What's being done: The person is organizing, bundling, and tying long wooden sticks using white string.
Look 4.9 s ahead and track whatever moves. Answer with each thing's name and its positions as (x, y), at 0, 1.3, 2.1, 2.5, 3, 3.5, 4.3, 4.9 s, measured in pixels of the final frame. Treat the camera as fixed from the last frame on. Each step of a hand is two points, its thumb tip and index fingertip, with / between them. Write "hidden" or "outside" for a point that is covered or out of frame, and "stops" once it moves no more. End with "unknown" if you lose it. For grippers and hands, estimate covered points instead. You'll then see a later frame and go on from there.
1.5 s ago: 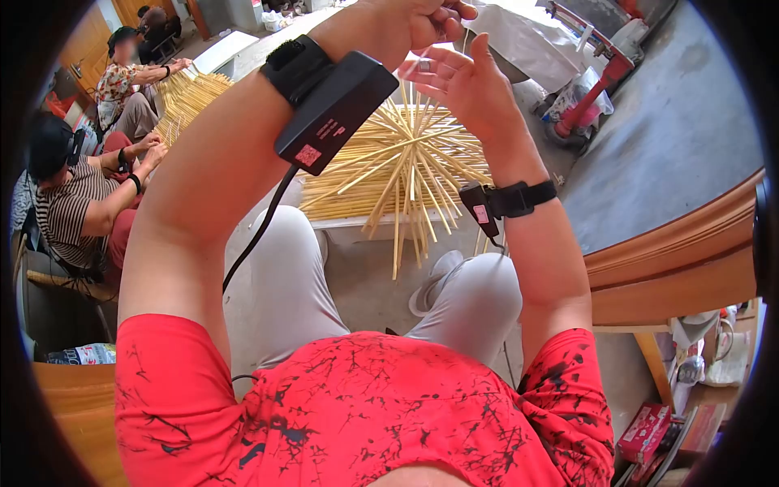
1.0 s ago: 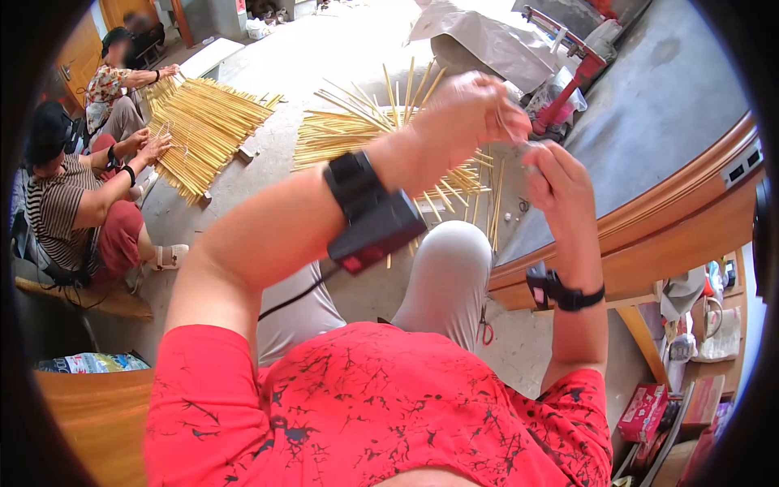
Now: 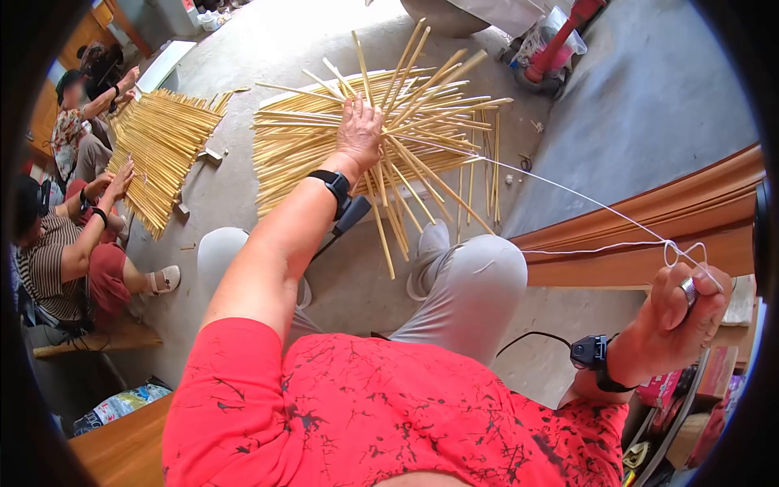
bundle of long yellow sticks: (379, 127) (374, 127) (373, 124) (373, 117) (374, 121) (375, 110) (367, 101) (362, 105)
white string: (596, 205) (559, 205) (449, 245) (449, 245) (449, 245) hidden hidden hidden
left hand: (375, 134)/(378, 104) (372, 118)/(377, 106) (367, 111)/(367, 109) (363, 117)/(364, 114) (345, 155)/(355, 144) (344, 148)/(346, 140) (344, 120)/(344, 126) (348, 108)/(359, 110)
right hand: (719, 309)/(700, 283) (646, 274)/(634, 271) (561, 275)/(565, 245) (374, 136)/(363, 85) (374, 107)/(367, 88) (367, 98)/(369, 83) (364, 81)/(366, 83) (345, 85)/(347, 89)

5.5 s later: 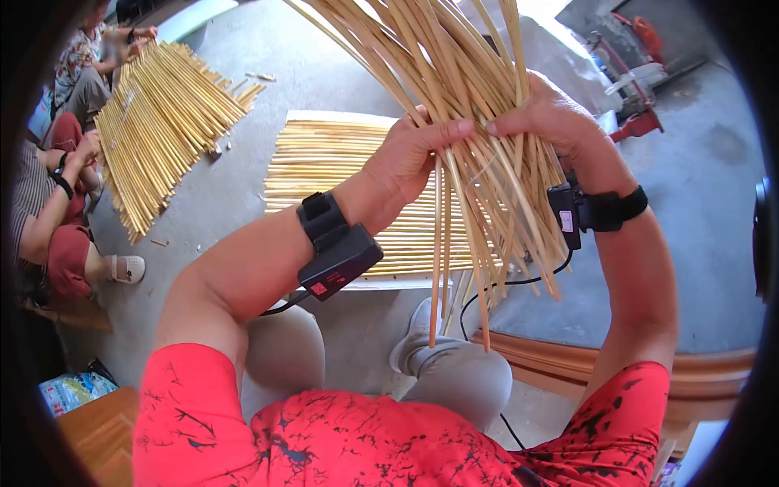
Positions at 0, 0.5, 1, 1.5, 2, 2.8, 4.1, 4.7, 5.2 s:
bundle of long yellow sticks: (472, 128) (579, 201) (452, 269) (450, 276) (489, 271) (481, 276) (456, 168) (382, 188) (368, 200)
white string: (482, 170) (647, 364) (471, 394) (471, 378) (470, 366) (461, 371) hidden (379, 208) (379, 204)
left hand: (472, 125)/(470, 107) (518, 173)/(504, 101) (416, 253)/(424, 184) (423, 250)/(439, 201) (450, 247)/(484, 229) (471, 259)/(479, 208) (445, 153)/(442, 140) (367, 158)/(363, 153) (325, 167)/(315, 145)
right hand: (491, 127)/(469, 84) (678, 244)/(639, 127) (466, 316)/(483, 161) (484, 316)/(487, 184) (550, 305)/(528, 230) (505, 314)/(495, 216) (458, 154)/(449, 143) (413, 157)/(414, 161) (431, 197)/(438, 182)

